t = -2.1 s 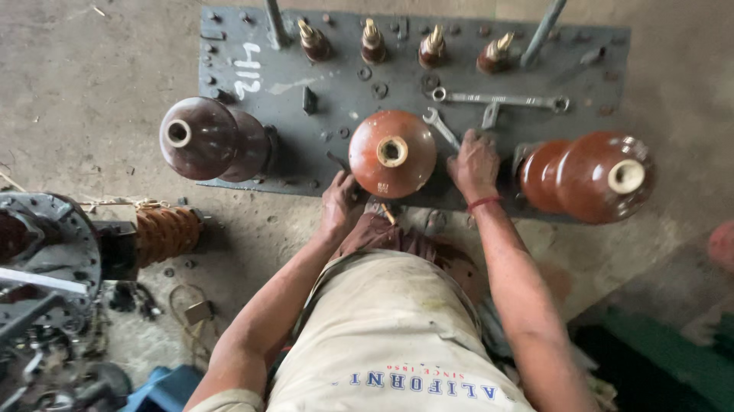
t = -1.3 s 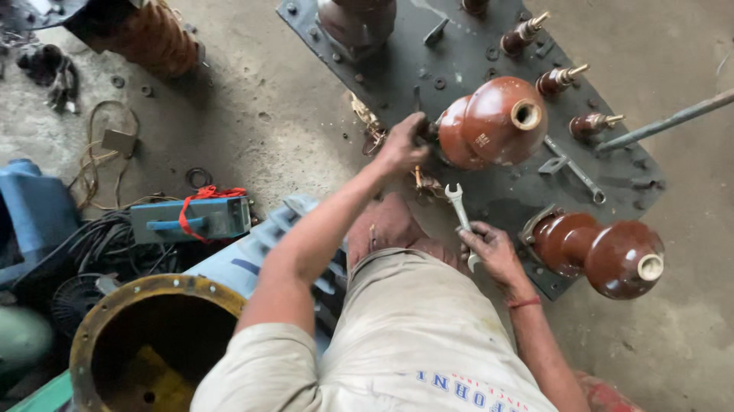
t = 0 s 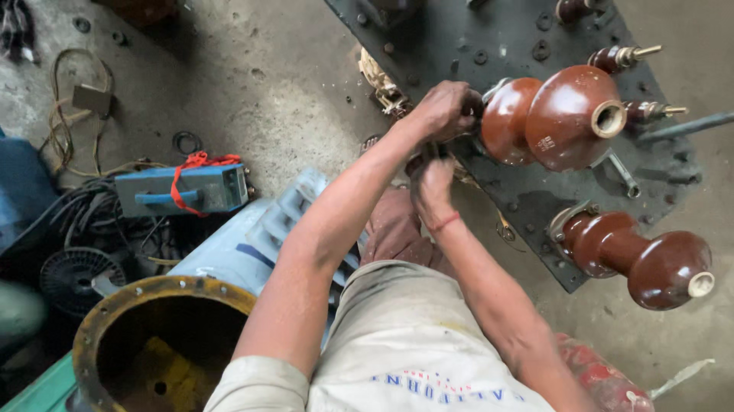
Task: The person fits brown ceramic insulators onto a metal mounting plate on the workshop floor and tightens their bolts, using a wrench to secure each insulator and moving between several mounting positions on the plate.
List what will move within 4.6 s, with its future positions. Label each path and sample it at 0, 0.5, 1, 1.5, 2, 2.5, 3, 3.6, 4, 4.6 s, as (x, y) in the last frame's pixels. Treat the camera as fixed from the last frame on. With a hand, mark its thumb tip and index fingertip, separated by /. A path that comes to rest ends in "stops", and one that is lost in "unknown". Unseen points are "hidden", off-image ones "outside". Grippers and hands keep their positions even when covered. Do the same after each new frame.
silver open-end wrench: (436, 149) (436, 155) (469, 191) (467, 178) (439, 153) (433, 156) (453, 152) (461, 157) (466, 160) (463, 154)
paper-wrapped wire lead: (461, 173) (461, 173) (461, 173) (384, 91) (379, 131) stops
left hand: (476, 121)/(483, 105) (471, 121)/(475, 103) (450, 133)/(412, 117) (343, 66)/(340, 55) (467, 118)/(468, 107) (468, 115)/(477, 107) (458, 122)/(475, 104) (462, 120)/(480, 105) (453, 122)/(476, 95) (463, 125)/(478, 108)
right hand: (430, 151)/(420, 156) (433, 161)/(430, 154) (466, 194)/(457, 204) (466, 194)/(454, 188) (443, 165)/(433, 166) (431, 159)/(426, 154) (441, 156)/(430, 167) (406, 155)/(398, 160) (476, 165)/(470, 181) (461, 166)/(449, 180)

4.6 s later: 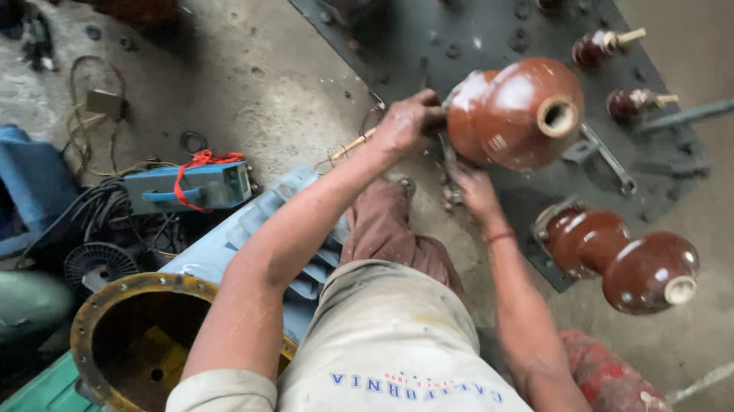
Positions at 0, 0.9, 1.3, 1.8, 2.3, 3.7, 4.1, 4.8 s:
silver open-end wrench: (448, 160) (453, 170) (452, 167) (451, 163) (435, 161) (426, 165) (438, 164) (459, 163)
right hand: (446, 171)/(435, 186) (455, 172)/(451, 191) (390, 174)/(386, 185) (444, 166)/(439, 185) (438, 168)/(430, 179) (416, 176)/(410, 181) (384, 168)/(378, 181) (460, 168)/(456, 182)

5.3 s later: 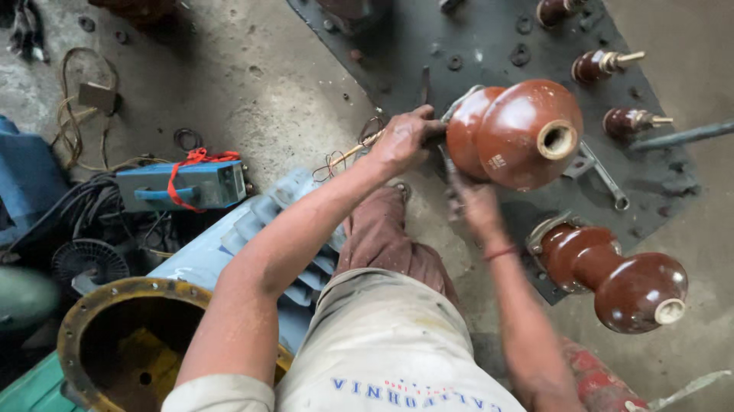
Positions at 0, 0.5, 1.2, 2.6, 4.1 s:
silver open-end wrench: (451, 174) (433, 215) (501, 186) (494, 162) (484, 169)
left hand: (427, 150)/(449, 125) (416, 126)/(424, 113) (478, 134)/(488, 128) (470, 139)/(475, 138) (479, 136)/(482, 135)
right hand: (451, 176)/(443, 193) (441, 228)/(439, 215) (499, 188)/(496, 187) (496, 157)/(494, 164) (489, 168)/(489, 170)

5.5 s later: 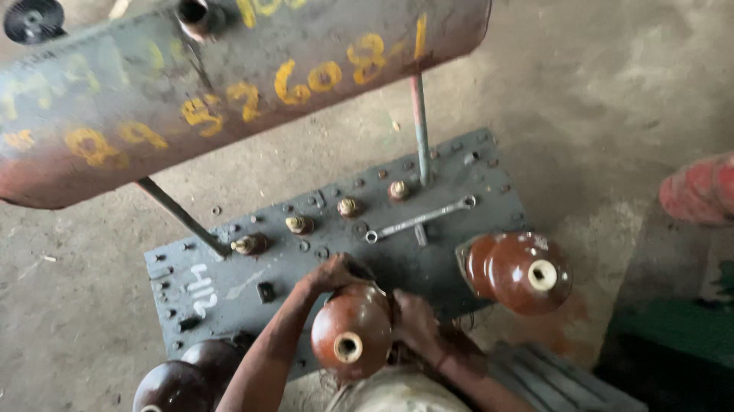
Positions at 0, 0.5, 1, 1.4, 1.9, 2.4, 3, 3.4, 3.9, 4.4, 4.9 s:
silver open-end wrench: (392, 302) (385, 283) (385, 282) (404, 258) (391, 307) (390, 277) (394, 280) (394, 274) (397, 279) (399, 292) (398, 301)
right hand: (395, 300)/(395, 293) (393, 292)/(384, 283) (387, 287)/(381, 281) (373, 272)/(378, 269) (394, 314)/(403, 320) (383, 282)/(404, 279) (383, 280)/(407, 279) (394, 269)/(413, 264) (392, 279)/(411, 277) (396, 296)/(410, 299) (392, 305)/(404, 314)

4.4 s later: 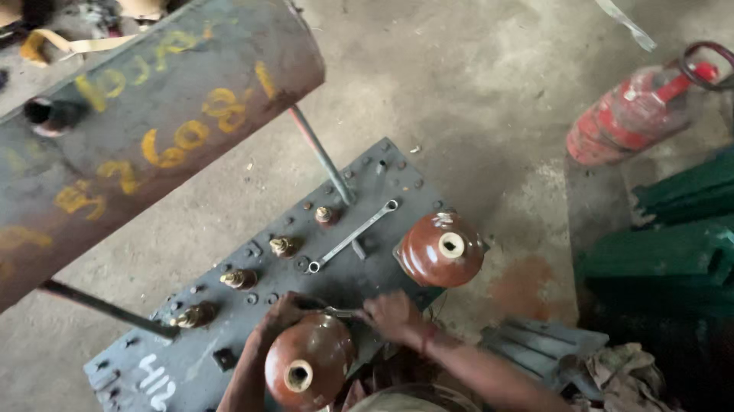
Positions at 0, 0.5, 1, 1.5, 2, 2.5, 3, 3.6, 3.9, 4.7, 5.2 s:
silver open-end wrench: (357, 314) (359, 323) (353, 329) (352, 329) (351, 318) (339, 298) (340, 296) (355, 323) (359, 310) (354, 324) (350, 311)
right hand: (354, 318)/(370, 317) (354, 328)/(370, 333) (357, 331)/(368, 324) (356, 332)/(364, 332) (345, 307)/(362, 302) (335, 300)/(355, 290) (342, 288)/(362, 276) (363, 324)/(370, 323) (366, 311)/(372, 310) (360, 332)/(368, 331) (348, 307)/(366, 304)

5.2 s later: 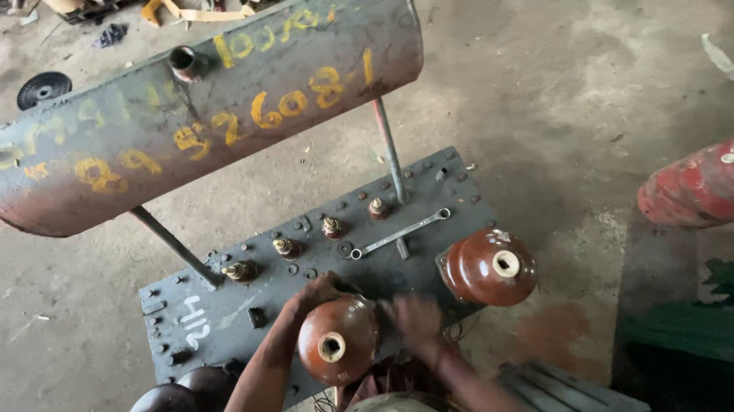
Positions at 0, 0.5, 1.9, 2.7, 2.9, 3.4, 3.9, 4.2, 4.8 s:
silver open-end wrench: (382, 307) (381, 288) (377, 283) (398, 324) (374, 338) (368, 333) (369, 329) (371, 328) (371, 321)
left hand: (354, 297)/(357, 291) (353, 304)/(354, 295) (353, 298)/(354, 289) (300, 299)/(296, 289) (271, 330)/(280, 318) (289, 355)/(283, 355) (294, 354)/(291, 350) stops
right hand: (381, 302)/(398, 304) (375, 288)/(394, 284) (372, 281)/(389, 272) (393, 345)/(402, 345) (377, 359)/(376, 340) (373, 352)/(375, 332) (369, 346)/(373, 335) (370, 348)/(372, 332) (368, 335)/(378, 328)

